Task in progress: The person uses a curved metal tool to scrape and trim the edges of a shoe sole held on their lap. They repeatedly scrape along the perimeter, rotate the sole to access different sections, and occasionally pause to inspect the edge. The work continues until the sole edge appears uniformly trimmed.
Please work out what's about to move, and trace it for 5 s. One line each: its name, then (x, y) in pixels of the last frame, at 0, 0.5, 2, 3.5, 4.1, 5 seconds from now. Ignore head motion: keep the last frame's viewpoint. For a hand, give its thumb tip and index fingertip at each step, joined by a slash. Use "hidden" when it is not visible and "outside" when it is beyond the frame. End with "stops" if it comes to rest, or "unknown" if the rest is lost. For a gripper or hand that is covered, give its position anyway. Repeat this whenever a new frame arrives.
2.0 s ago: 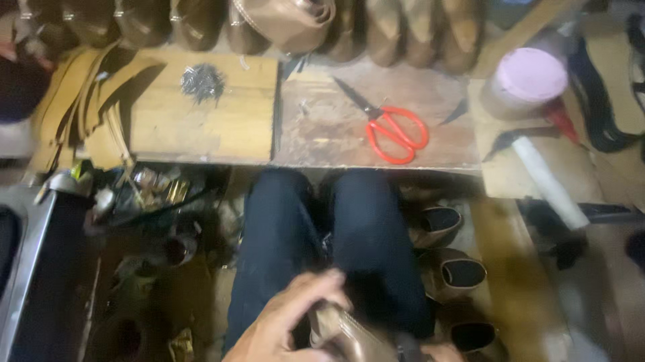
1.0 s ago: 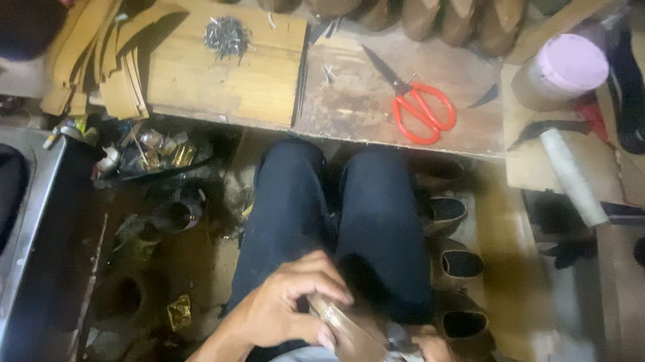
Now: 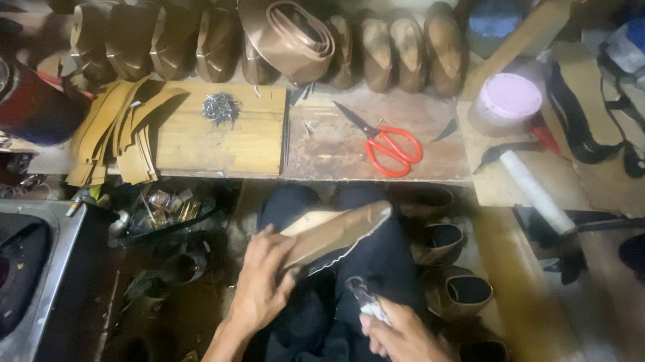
brown shoe on a wooden last: (324, 239) (328, 233) (334, 228) (362, 223) (375, 219) (356, 227)
metal pincers with white handles: (367, 302) (335, 267) (358, 254) (376, 259) (395, 251) (418, 248)
left hand: (296, 266)/(290, 237) (304, 270)/(311, 231) (317, 253)/(326, 222) (345, 244)/(355, 207) (360, 239)/(372, 202) (357, 227)/(368, 186)
right hand: (364, 317)/(358, 310) (341, 289)/(338, 261) (363, 271)/(352, 234) (379, 265)/(366, 257) (396, 260)/(396, 251) (403, 247)/(402, 237)

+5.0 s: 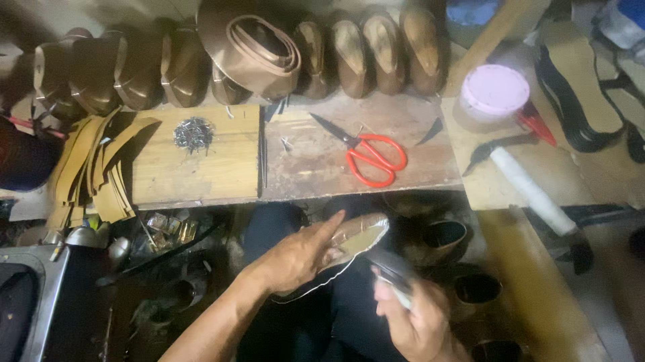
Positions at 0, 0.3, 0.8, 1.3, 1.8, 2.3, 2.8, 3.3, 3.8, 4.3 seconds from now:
brown shoe on a wooden last: (331, 255) (325, 253) (300, 253) (291, 262) (289, 260) (304, 253) (307, 265) (300, 250) (303, 251) (295, 247)
metal pincers with white handles: (393, 279) (381, 271) (350, 250) (292, 287) (335, 293) (348, 249) (381, 276) (387, 279) (334, 282) (323, 270)
left hand: (332, 256)/(340, 210) (326, 256)/(335, 207) (259, 273)/(262, 245) (245, 282)/(250, 258) (242, 281)/(249, 255) (254, 274)/(263, 250) (335, 255)/(328, 220) (256, 280)/(250, 239) (303, 270)/(301, 237) (296, 263)/(297, 237)
right hand: (377, 279)/(377, 267) (365, 272)/(366, 261) (347, 263)/(355, 260) (303, 302)/(310, 294) (323, 298)/(324, 282) (345, 264)/(348, 263) (372, 281)/(364, 283) (378, 292)/(370, 270) (332, 295)/(332, 284) (324, 276)/(328, 270)

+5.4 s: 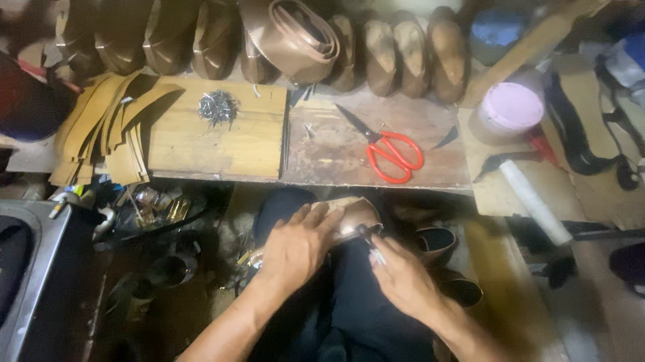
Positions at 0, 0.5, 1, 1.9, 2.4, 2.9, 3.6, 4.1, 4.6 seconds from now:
brown shoe on a wooden last: (322, 228) (315, 232) (314, 227) (312, 236) (317, 230) (316, 227) (310, 229) (303, 231) (300, 234)
metal pincers with white handles: (372, 247) (377, 252) (399, 260) (322, 287) (326, 267) (330, 265) (335, 249) (333, 270) (304, 262)
left hand: (326, 240)/(339, 210) (329, 233)/(331, 204) (319, 234)/(327, 196) (297, 266)/(299, 233) (300, 250)/(302, 225) (313, 242)/(316, 217) (295, 250)/(303, 210) (286, 266)/(292, 214) (281, 265)/(288, 213)
right hand: (375, 261)/(370, 237) (385, 266)/(385, 250) (368, 254)/(368, 242) (325, 299)/(311, 286) (333, 282)/(331, 271) (338, 277)/(337, 267) (344, 267)/(352, 267) (331, 277)/(335, 261) (314, 278)/(322, 272)

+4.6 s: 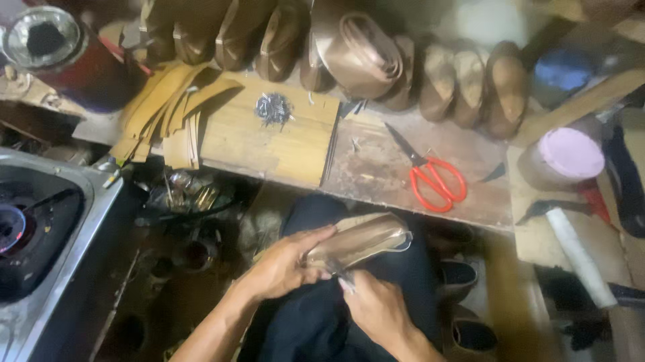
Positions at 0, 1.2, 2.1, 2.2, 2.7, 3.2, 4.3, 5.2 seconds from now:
brown shoe on a wooden last: (343, 247) (370, 269) outside outside outside (334, 308) (423, 360) (399, 344)
metal pincers with white handles: (343, 277) (433, 285) (429, 276) (426, 276) (423, 279) (394, 297) (461, 359) (426, 318)
left hand: (319, 275)/(334, 225) (350, 321)/(354, 276) outside outside outside outside/(310, 304) (423, 291)/(428, 301) (392, 267)/(401, 284)
right hand: (351, 295)/(359, 290) (426, 280)/(414, 277) (420, 276)/(411, 272) (416, 277)/(407, 273) (409, 282)/(404, 282) (372, 315)/(370, 291) outside (428, 337)/(431, 348)

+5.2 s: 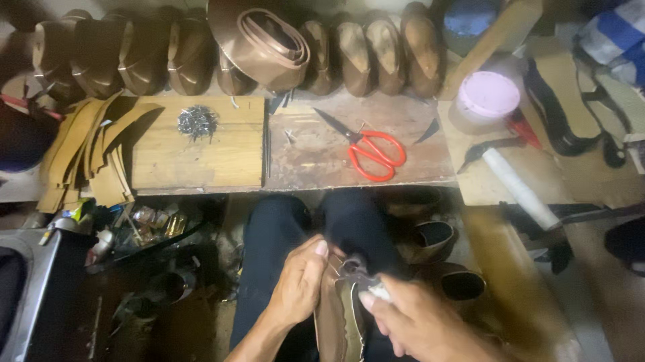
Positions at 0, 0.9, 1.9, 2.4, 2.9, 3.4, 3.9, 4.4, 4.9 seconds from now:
brown shoe on a wooden last: (339, 317) (337, 312) (336, 301) (330, 306) (334, 308) (336, 317) (337, 321) (334, 316) (340, 321)
metal pincers with white handles: (369, 285) (366, 287) (368, 282) (365, 273) (360, 281) (363, 286) (363, 291) (354, 293) (367, 296)
left hand: (317, 246)/(336, 259) (326, 256)/(335, 238) (340, 263)/(338, 232) (336, 274)/(332, 232) (333, 272)/(340, 238) (336, 279)/(338, 245) (337, 279)/(336, 245) (333, 278)/(338, 248) (336, 286)/(339, 249)
right hand: (370, 302)/(379, 311) (362, 299)/(365, 304) (364, 294)/(361, 265) (371, 290)/(359, 263) (368, 298)/(365, 256) (372, 307)/(369, 263) (371, 313)/(363, 267) (355, 308)/(359, 268) (373, 314)/(366, 292)

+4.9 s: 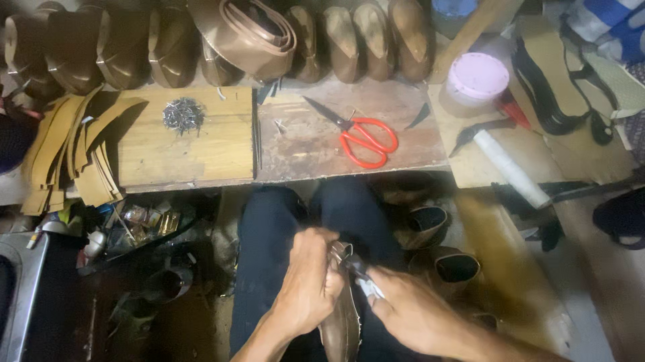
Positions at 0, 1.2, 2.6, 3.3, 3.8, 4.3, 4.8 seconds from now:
brown shoe on a wooden last: (339, 307) (352, 313) (362, 321) (341, 299) (337, 299) (334, 296) (325, 287)
metal pincers with white handles: (365, 282) (377, 296) (372, 316) (371, 274) (374, 292) (354, 268) (376, 289)
left hand: (333, 273)/(335, 235) (342, 283)/(350, 242) (347, 289)/(358, 254) (324, 237)/(340, 234) (334, 257)/(336, 236) (312, 227)/(329, 232) (303, 222)/(321, 229)
right hand: (371, 299)/(363, 277) (377, 311)/(369, 298) (373, 325)/(368, 301) (372, 291)/(376, 275) (368, 300)/(372, 282) (365, 290)/(366, 273) (364, 293)/(362, 277)

